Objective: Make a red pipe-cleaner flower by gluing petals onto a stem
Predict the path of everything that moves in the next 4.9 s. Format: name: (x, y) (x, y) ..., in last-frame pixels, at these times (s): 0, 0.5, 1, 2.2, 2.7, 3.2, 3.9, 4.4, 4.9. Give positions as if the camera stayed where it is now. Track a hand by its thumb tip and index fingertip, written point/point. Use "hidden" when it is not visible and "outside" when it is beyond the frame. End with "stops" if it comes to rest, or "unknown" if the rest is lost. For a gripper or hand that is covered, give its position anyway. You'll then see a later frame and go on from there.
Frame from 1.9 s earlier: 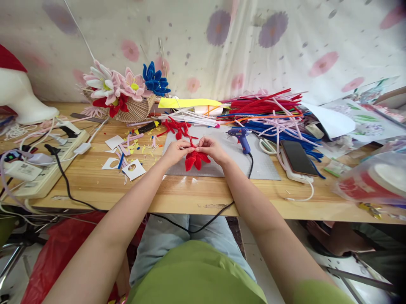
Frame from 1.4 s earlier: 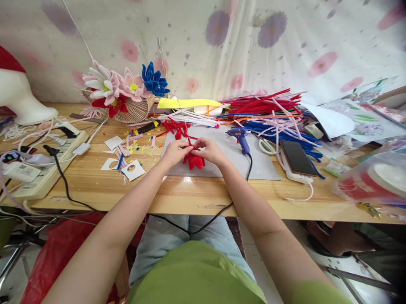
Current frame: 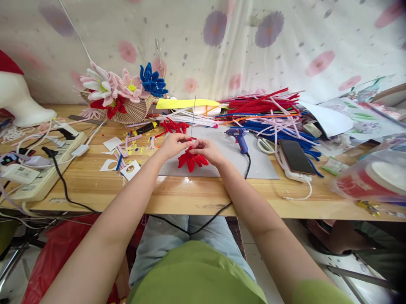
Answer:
red pipe-cleaner flower on a wire stem: (192, 160) (194, 159) (194, 155) (191, 156) (193, 156) (192, 151) (194, 150) (193, 144) (193, 145)
left hand: (196, 143)/(192, 142) (195, 139)/(190, 138) (200, 138)/(195, 137) (202, 140)/(195, 141) (203, 139)/(196, 141) (196, 137)/(193, 139) (192, 142)/(193, 141) (194, 150)/(190, 145) (190, 147)/(189, 142)
right hand: (189, 153)/(194, 149) (190, 152)/(194, 149) (192, 148)/(196, 145) (192, 151)/(189, 146) (193, 149)/(194, 141) (197, 139)/(194, 137) (196, 147)/(196, 142) (193, 149)/(199, 137) (193, 146)/(198, 141)

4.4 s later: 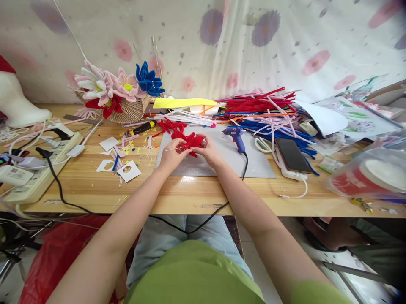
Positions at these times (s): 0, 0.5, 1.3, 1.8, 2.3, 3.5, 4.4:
red pipe-cleaner flower on a wire stem: (190, 144) (191, 145) (190, 153) (185, 148) (183, 145) (184, 140) (177, 148)
left hand: (191, 149)/(187, 144) (187, 146)/(186, 142) (188, 154)/(186, 150) (182, 149)/(179, 143) (177, 146)/(176, 141) (186, 140)/(183, 136) (182, 137)/(175, 137)
right hand: (190, 149)/(196, 137) (190, 146)/(195, 141) (193, 134)/(194, 133) (191, 133)/(192, 136) (190, 135)/(190, 135) (204, 135)/(202, 136) (201, 143)/(200, 143)

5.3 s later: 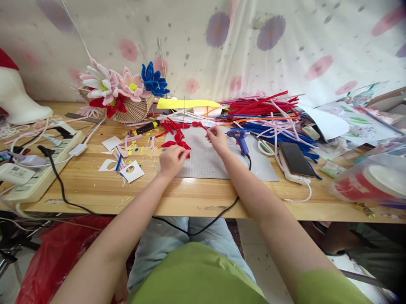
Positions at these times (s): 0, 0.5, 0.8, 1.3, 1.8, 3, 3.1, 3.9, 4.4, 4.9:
red pipe-cleaner petal: (199, 126) (208, 155) (203, 154) (203, 154) (195, 150) (192, 152) stops
blue hot glue gun: (239, 138) (239, 138) (239, 138) (239, 136) (237, 138) (224, 147) stops
left hand: (187, 149)/(184, 153) (206, 147)/(209, 148) (207, 152)/(205, 151) (204, 154)/(204, 153) (197, 150)/(197, 149) (195, 151)/(193, 151) stops
right hand: (206, 131)/(208, 133) (220, 148)/(222, 149) (227, 150)/(225, 147) (234, 143)/(238, 143) (230, 147)/(232, 145) (218, 152)/(227, 160) stops

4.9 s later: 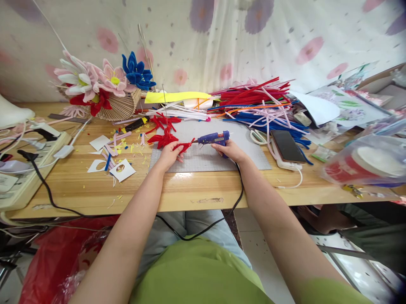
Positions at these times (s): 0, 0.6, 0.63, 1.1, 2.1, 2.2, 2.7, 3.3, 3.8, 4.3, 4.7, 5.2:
red pipe-cleaner petal: (183, 147) (183, 146) (183, 146) (182, 146) (183, 146) (183, 146) (183, 146) (183, 147) (184, 147) (182, 139) (194, 133) (193, 134)
blue hot glue gun: (216, 139) (216, 140) (216, 140) (214, 140) (215, 139) (216, 139) (213, 141) (215, 138) (227, 131) stops
left hand: (185, 146)/(185, 145) (186, 146)/(185, 146) (186, 146)/(185, 146) (184, 146)/(185, 145) (185, 146)/(185, 145) (185, 146)/(185, 145) (185, 146)/(185, 146) (185, 146)/(185, 146) (187, 144)/(185, 145) (185, 139)/(180, 138) (195, 134)/(194, 134) (194, 131)/(191, 139)

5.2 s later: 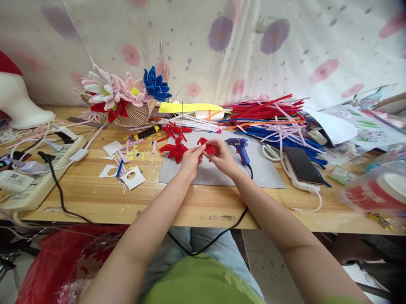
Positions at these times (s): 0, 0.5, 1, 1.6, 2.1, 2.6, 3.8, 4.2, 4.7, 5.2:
red pipe-cleaner flower on a wire stem: (176, 150) (176, 150) (176, 150) (179, 151) (182, 154) (185, 155) (186, 157) (187, 158) (187, 156) (189, 159)
red pipe-cleaner petal: (207, 147) (201, 146) (204, 151) (194, 150) (202, 149) (196, 154) (191, 154) (192, 155) hidden hidden
left hand: (208, 143)/(204, 151) (161, 138)/(164, 141) (163, 140)/(164, 142) (174, 146)/(174, 139) (184, 147)/(182, 147) (182, 148)/(183, 145) (189, 150)/(185, 149) (189, 149)/(185, 150) (188, 149)/(185, 147) (191, 152)/(189, 149)
right hand: (204, 153)/(208, 145) (205, 140)/(207, 144) (205, 154)/(201, 152) (194, 152)/(199, 150) (202, 149)/(205, 148) (195, 153)/(199, 151) (191, 154)/(193, 153) (191, 154)/(192, 154) (192, 154)/(195, 147) (193, 155)/(195, 149)

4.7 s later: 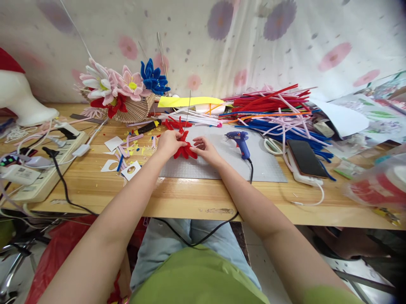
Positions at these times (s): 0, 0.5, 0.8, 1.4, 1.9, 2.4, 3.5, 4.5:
left hand: (187, 143)/(184, 141) (190, 147)/(188, 144) (191, 148)/(190, 138) (194, 150)/(192, 126) (196, 145)/(189, 146) (191, 143)/(184, 144) (188, 151)/(186, 147) (189, 146)/(186, 152)
right hand: (191, 148)/(194, 141) (192, 149)/(194, 143) (191, 149)/(194, 142) (190, 144)/(193, 143) (189, 141)/(192, 140) (197, 135)/(201, 137) (191, 148)/(189, 147) (188, 147)/(187, 149)

